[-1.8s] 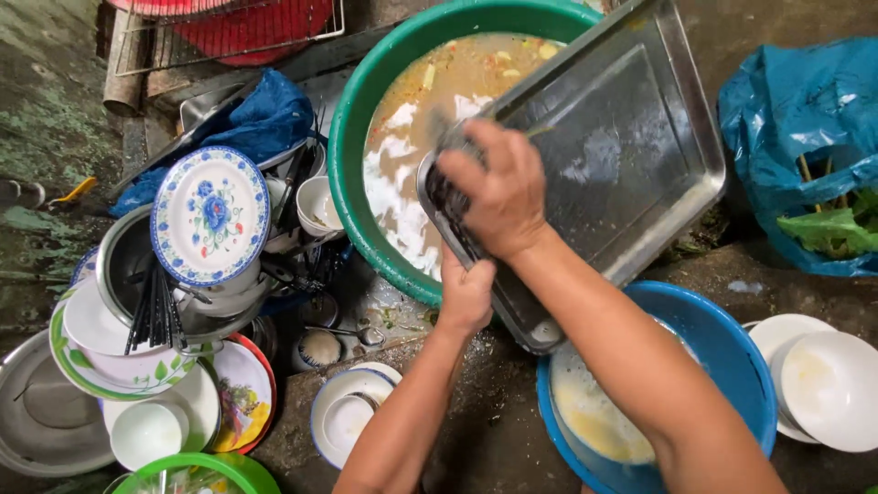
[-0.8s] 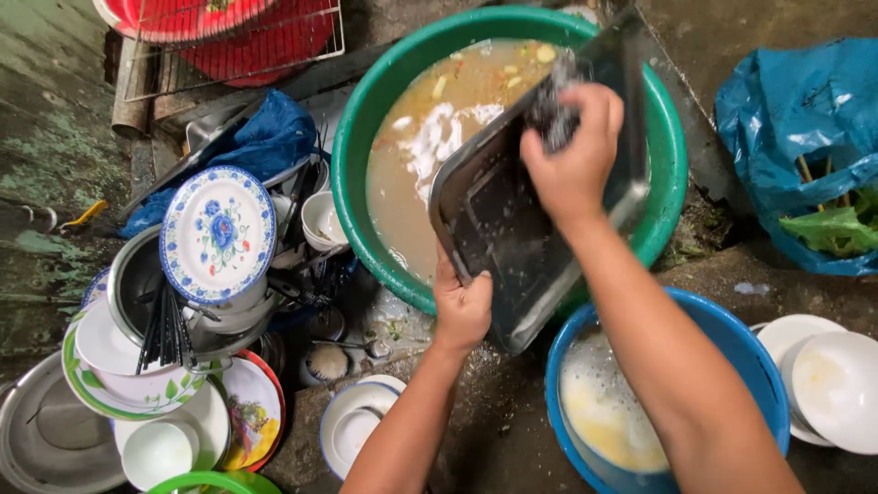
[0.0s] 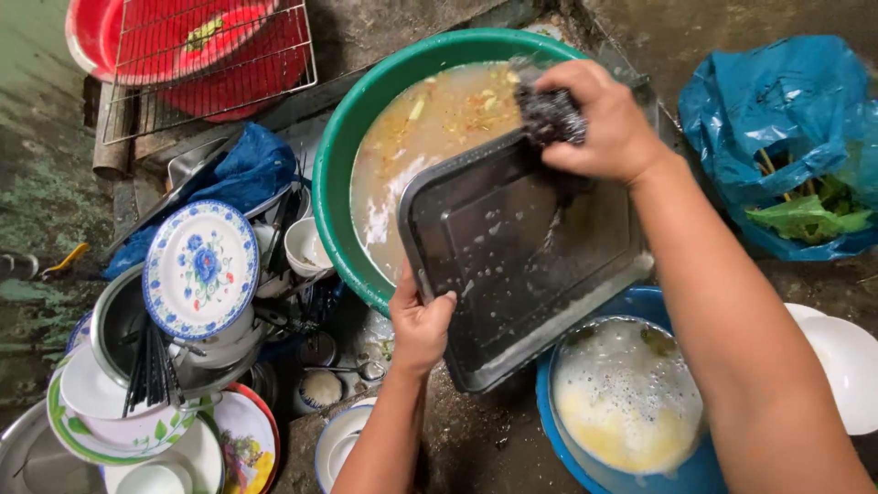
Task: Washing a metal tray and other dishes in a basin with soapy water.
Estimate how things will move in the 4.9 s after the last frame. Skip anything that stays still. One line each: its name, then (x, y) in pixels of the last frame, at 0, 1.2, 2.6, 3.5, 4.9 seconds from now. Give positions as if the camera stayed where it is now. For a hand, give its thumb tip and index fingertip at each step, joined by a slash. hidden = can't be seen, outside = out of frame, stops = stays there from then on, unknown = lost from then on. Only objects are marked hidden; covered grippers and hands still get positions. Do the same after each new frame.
rectangular metal tray: (528, 244) (509, 210) (554, 197) (554, 202) (553, 194)
dark steel wool scrubber: (549, 115) (661, 5) (446, 59) (445, 131) (467, 92)
left hand: (449, 295)/(420, 243) (291, 323)/(347, 239) (455, 283)/(455, 251) (450, 284)/(444, 248) (459, 285)/(442, 245)
right hand: (545, 152)/(537, 87) (662, 57)/outside (446, 83)/(440, 45) (447, 187)/(423, 141) (454, 148)/(498, 90)

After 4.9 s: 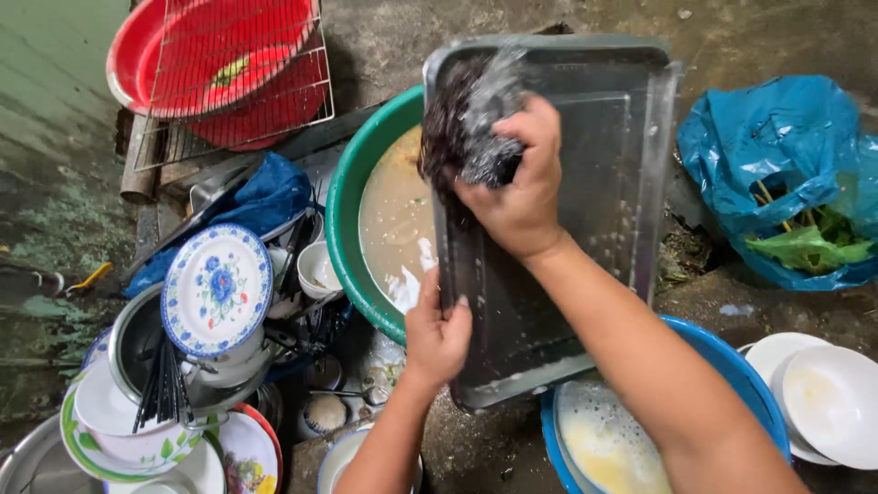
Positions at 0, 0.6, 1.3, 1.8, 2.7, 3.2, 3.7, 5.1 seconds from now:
rectangular metal tray: (551, 217) (551, 237) (529, 237) (521, 250) (510, 275) (431, 206) (536, 240) (569, 247)
dark steel wool scrubber: (469, 121) (483, 114) (664, 109) (584, 77) (543, 59) (592, 158) (643, 116) (463, 192)
left hand: (461, 302)/(445, 263) (460, 311)/(448, 272) (447, 318)/(438, 279) (424, 285)/(415, 245) (417, 307)/(406, 270) (319, 294)/(288, 260) (405, 313)/(392, 252) (470, 325)/(450, 260)
right hand: (457, 171)/(498, 119) (478, 142)/(530, 111) (647, 127)/(716, 84) (592, 106)/(636, 32) (540, 88)/(574, 18) (589, 182)/(626, 115) (649, 140)/(669, 81) (462, 229)/(456, 191)

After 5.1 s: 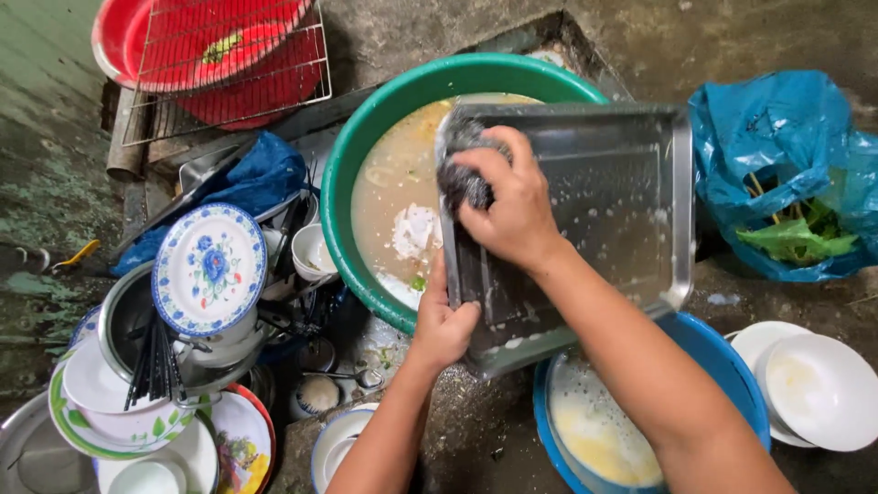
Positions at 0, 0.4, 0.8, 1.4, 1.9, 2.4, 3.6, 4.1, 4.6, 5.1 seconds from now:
rectangular metal tray: (569, 231) (527, 196) (568, 226) (579, 244) (538, 226) (514, 207) (490, 231) (468, 260) (490, 268) (492, 276)
dark steel wool scrubber: (466, 172) (511, 221) (456, 161) (494, 149) (593, 135) (664, 96) (687, 268) (616, 373) (454, 323) (512, 270)
left hand: (470, 308)/(451, 243) (442, 293)/(411, 232) (472, 306)/(444, 245) (486, 320)/(462, 260) (460, 321)/(445, 259) (424, 326)/(398, 257) (407, 289)/(402, 271) (416, 317)/(411, 304) (412, 323)/(409, 320) (416, 326)/(413, 320)
right hand: (464, 210)/(460, 171) (522, 221)/(530, 183) (470, 190)/(496, 148) (501, 173)/(503, 139) (585, 163)/(606, 124) (658, 116)/(700, 73) (700, 293)/(692, 249) (632, 393)/(611, 361) (487, 362)/(461, 336) (516, 289)/(503, 266)

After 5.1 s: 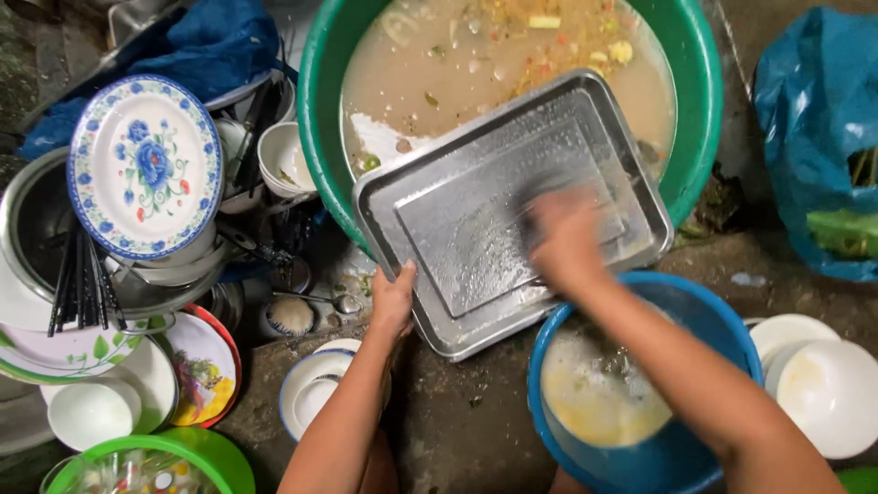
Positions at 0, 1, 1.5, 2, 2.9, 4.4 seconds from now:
rectangular metal tray: (510, 214) (504, 214) (501, 204) (627, 117) (536, 88) (449, 145)
dark steel wool scrubber: (542, 217) (541, 138) (489, 266) (658, 171) (710, 173) (654, 284)
left hand: (411, 262)/(407, 252) (410, 263)/(405, 250) (409, 258)/(404, 243) (382, 215)/(359, 99) (397, 226)/(387, 184) (332, 239)/(363, 197)
right hand: (542, 242)/(532, 211) (545, 160)/(537, 129) (500, 338)/(477, 286) (609, 186)/(647, 175) (776, 120)/(738, 120) (628, 317)/(657, 286)

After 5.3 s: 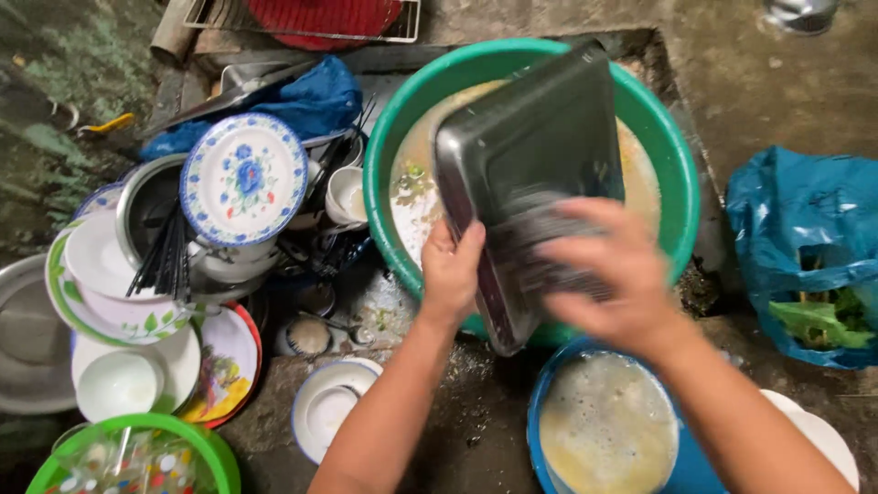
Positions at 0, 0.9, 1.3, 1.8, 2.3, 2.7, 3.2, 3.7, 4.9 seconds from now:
rectangular metal tray: (532, 185) (577, 237) (551, 235) (589, 170) (606, 164) (598, 213) (582, 188) (551, 184) (465, 123)
dark steel wool scrubber: (549, 247) (751, 144) (773, 159) (552, 267) (733, 238) (817, 166) (670, 125) (728, 54) (641, 252)
left hand: (480, 225)/(481, 202) (469, 262)/(480, 253) (441, 258)/(448, 250) (469, 209)/(479, 175) (466, 248)/(477, 202) (482, 234)/(483, 206) (465, 225)/(498, 208) (417, 224)/(421, 210) (425, 174)/(422, 168)
right hand: (552, 294)/(550, 250) (718, 165)/(738, 139) (750, 171)/(784, 151) (558, 298)/(572, 276) (753, 226)/(776, 217) (806, 185)/(871, 150) (633, 149)/(676, 117) (696, 84)/(747, 45) (645, 240)/(662, 222)

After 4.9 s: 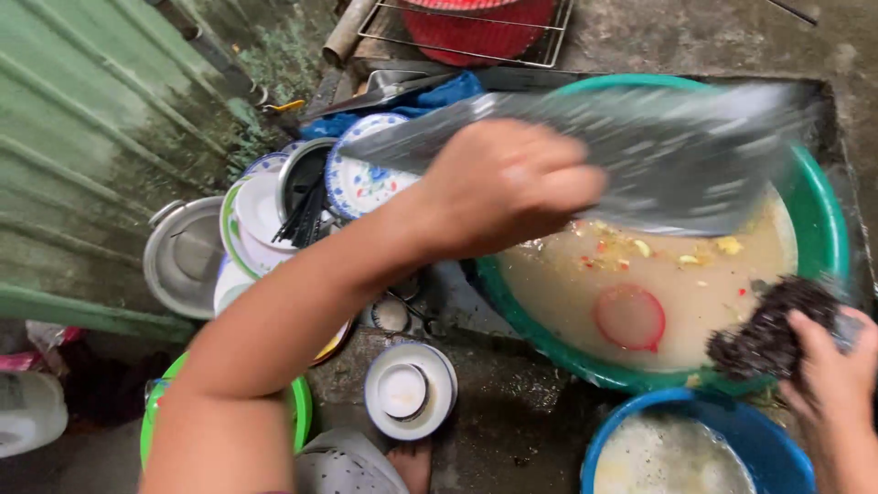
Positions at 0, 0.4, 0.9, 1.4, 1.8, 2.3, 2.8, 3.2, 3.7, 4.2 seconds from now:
rectangular metal tray: (617, 158) (312, 143) (297, 154) (330, 137) (336, 128) (365, 125) stops
dark steel wool scrubber: (779, 332) (804, 361) (798, 367) (817, 393) (818, 418) (744, 477) (701, 453) (714, 404) (661, 308) (682, 286)
small red plastic funnel: (628, 317) (628, 317) (628, 317) (628, 317) (628, 317) (628, 317) (634, 301) (629, 285) (631, 298) (633, 314)
left hand: (567, 198)/(568, 193) (362, 196)/(356, 201) (363, 177)/(366, 175) (371, 190)/(361, 155) (357, 183)/(343, 149) (589, 317)/(584, 307) (618, 301)/(618, 300) (621, 312)/(617, 280) (637, 350)/(642, 346) (636, 338)/(645, 325)
right hand: (789, 320)/(817, 305) (827, 345)/(808, 332) (802, 359)/(842, 350) (815, 386)/(856, 375) (819, 408)/(859, 395) (737, 483)/(735, 442) outside/(680, 444) (703, 428)/(722, 389) (657, 315)/(685, 291) (680, 294)/(716, 278)

